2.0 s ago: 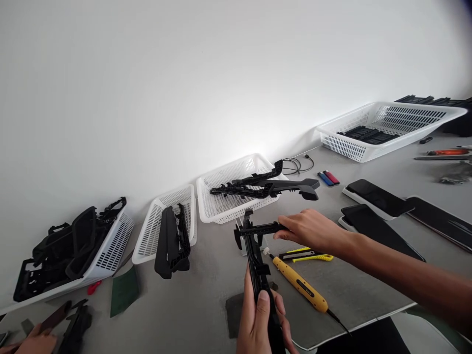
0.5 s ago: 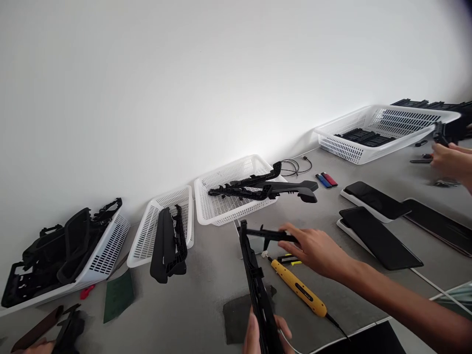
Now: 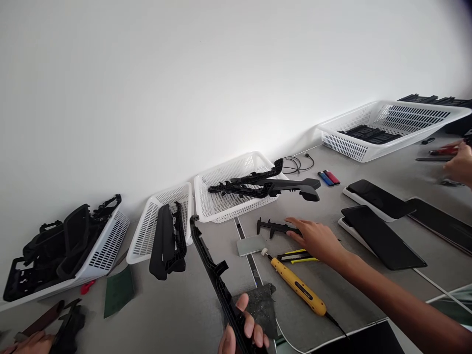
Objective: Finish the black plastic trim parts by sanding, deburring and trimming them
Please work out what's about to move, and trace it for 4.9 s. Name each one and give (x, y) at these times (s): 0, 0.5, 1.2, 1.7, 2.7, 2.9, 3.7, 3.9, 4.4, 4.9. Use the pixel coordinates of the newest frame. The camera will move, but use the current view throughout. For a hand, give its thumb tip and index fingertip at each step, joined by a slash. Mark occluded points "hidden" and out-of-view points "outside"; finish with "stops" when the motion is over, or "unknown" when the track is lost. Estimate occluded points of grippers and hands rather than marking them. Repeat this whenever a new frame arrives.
long black plastic trim part: hidden (230, 284) (247, 283) (253, 282) (256, 286) stops
yellow and black utility knife: (302, 257) (300, 253) (290, 245) (283, 246) (285, 241) (284, 242) (282, 243) (281, 244) (281, 243) (279, 249)
right hand: (289, 231)/(286, 221) (306, 256)/(298, 246) (307, 268)/(292, 256) (287, 252)/(303, 260) (280, 250)/(298, 258) (280, 250)/(298, 259) (277, 252)/(295, 262) (276, 253)/(295, 264) (277, 253)/(297, 262) (276, 259)/(297, 267)

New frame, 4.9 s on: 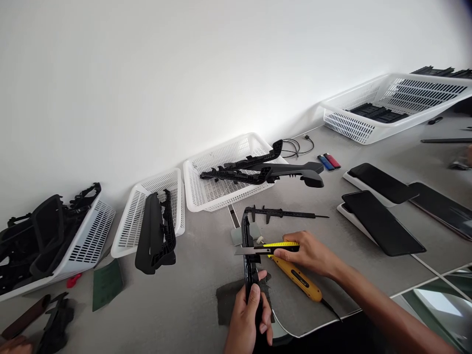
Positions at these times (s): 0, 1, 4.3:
long black plastic trim part: (251, 274) (251, 275) (241, 279)
yellow and black utility knife: (280, 247) (282, 245) (301, 228)
left hand: (257, 283)/(266, 271) (256, 284)/(266, 269) (232, 302)/(255, 288)
right hand: (272, 249)/(294, 256) (278, 246)/(290, 258) (300, 232)/(295, 231)

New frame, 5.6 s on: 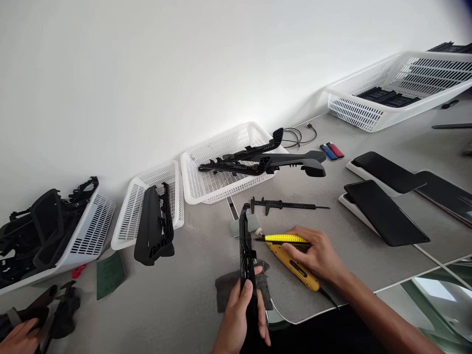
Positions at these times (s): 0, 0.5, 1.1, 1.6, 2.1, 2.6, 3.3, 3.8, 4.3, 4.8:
yellow and black utility knife: (287, 240) (287, 230) (284, 254) (288, 240) (288, 241) (290, 240) (286, 253) (283, 252) (285, 245) (288, 238)
left hand: (249, 278)/(258, 264) (249, 277)/(257, 265) (250, 277)/(260, 266) (246, 266)/(251, 258) (247, 266)/(250, 257) (247, 263)/(250, 255) (247, 265)/(250, 257) (246, 263)/(251, 255) stops
right hand: (282, 241)/(281, 242) (284, 236)/(284, 237) (278, 257)/(294, 262) (282, 241)/(293, 251) (285, 240)/(289, 249) (284, 241)/(288, 250) (283, 247)/(291, 257) (282, 248)/(282, 253) (285, 241)/(284, 247) (287, 236)/(285, 242)

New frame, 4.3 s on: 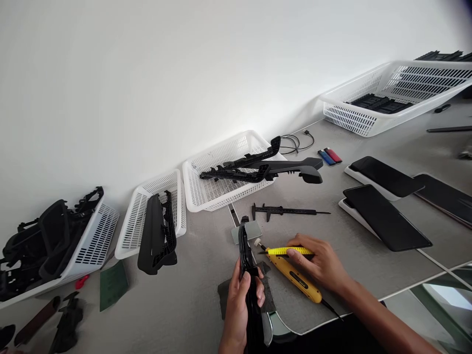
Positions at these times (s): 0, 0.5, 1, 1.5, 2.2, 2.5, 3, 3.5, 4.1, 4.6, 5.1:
yellow and black utility knife: (288, 252) (290, 244) (287, 245) (289, 250) (288, 253) (289, 256) (292, 244) (289, 255) (292, 241) (294, 238) (294, 237)
right hand: (287, 248)/(286, 253) (289, 242)/(287, 248) (287, 243)/(283, 246) (287, 246)/(283, 248) (286, 247)/(282, 251) (285, 249)/(284, 257) (290, 243)/(288, 250) (287, 248)/(288, 256) (292, 239)/(290, 244) (293, 236)/(293, 244) (294, 235)/(294, 244)

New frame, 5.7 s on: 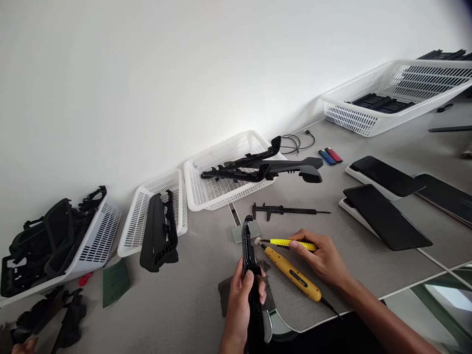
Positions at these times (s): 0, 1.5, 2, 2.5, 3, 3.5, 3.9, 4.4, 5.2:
yellow and black utility knife: (290, 244) (291, 247) (293, 234) (292, 240) (292, 249) (294, 247) (290, 256) (292, 245) (292, 236)
left hand: (251, 267)/(257, 262) (251, 271)/(252, 252) (251, 271)/(253, 252) (250, 272)/(251, 254) (246, 269)/(245, 252) (246, 269)/(246, 251) (247, 269)/(246, 251) (247, 270)/(245, 250) (251, 273)/(253, 253)
right hand: (289, 240)/(288, 247) (288, 240)/(291, 250) (293, 233)/(290, 234) (290, 239)/(289, 244) (289, 245)/(291, 253) (290, 243)/(291, 251) (286, 250)/(288, 257) (289, 242)/(290, 251) (291, 236)/(289, 236)

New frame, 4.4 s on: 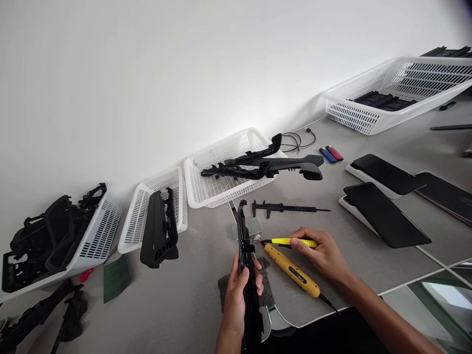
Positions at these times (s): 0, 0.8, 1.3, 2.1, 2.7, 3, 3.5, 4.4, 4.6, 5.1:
long black plastic trim part: (249, 270) (252, 271) (252, 271) (250, 277) (250, 277) (249, 278) (246, 280) (251, 268) stops
yellow and black utility knife: (291, 242) (292, 233) (291, 241) (291, 239) (292, 240) (291, 240) (288, 253) (293, 251) (290, 243) (291, 238)
left hand: (247, 266)/(245, 247) (250, 269)/(252, 250) (249, 269)/(250, 247) (248, 268)/(246, 244) (245, 267)/(246, 245) (241, 265)/(245, 244) (234, 262)/(246, 252) (250, 274)/(247, 247) (249, 272)/(245, 246) (254, 284)/(250, 248)
right hand: (288, 239)/(289, 248) (291, 233)/(289, 234) (287, 239)/(285, 243) (290, 237)/(287, 240) (289, 237)/(287, 243) (288, 239)/(285, 244) (283, 248)/(286, 257) (290, 242)/(291, 250) (289, 240)/(289, 248) (292, 237)/(289, 241)

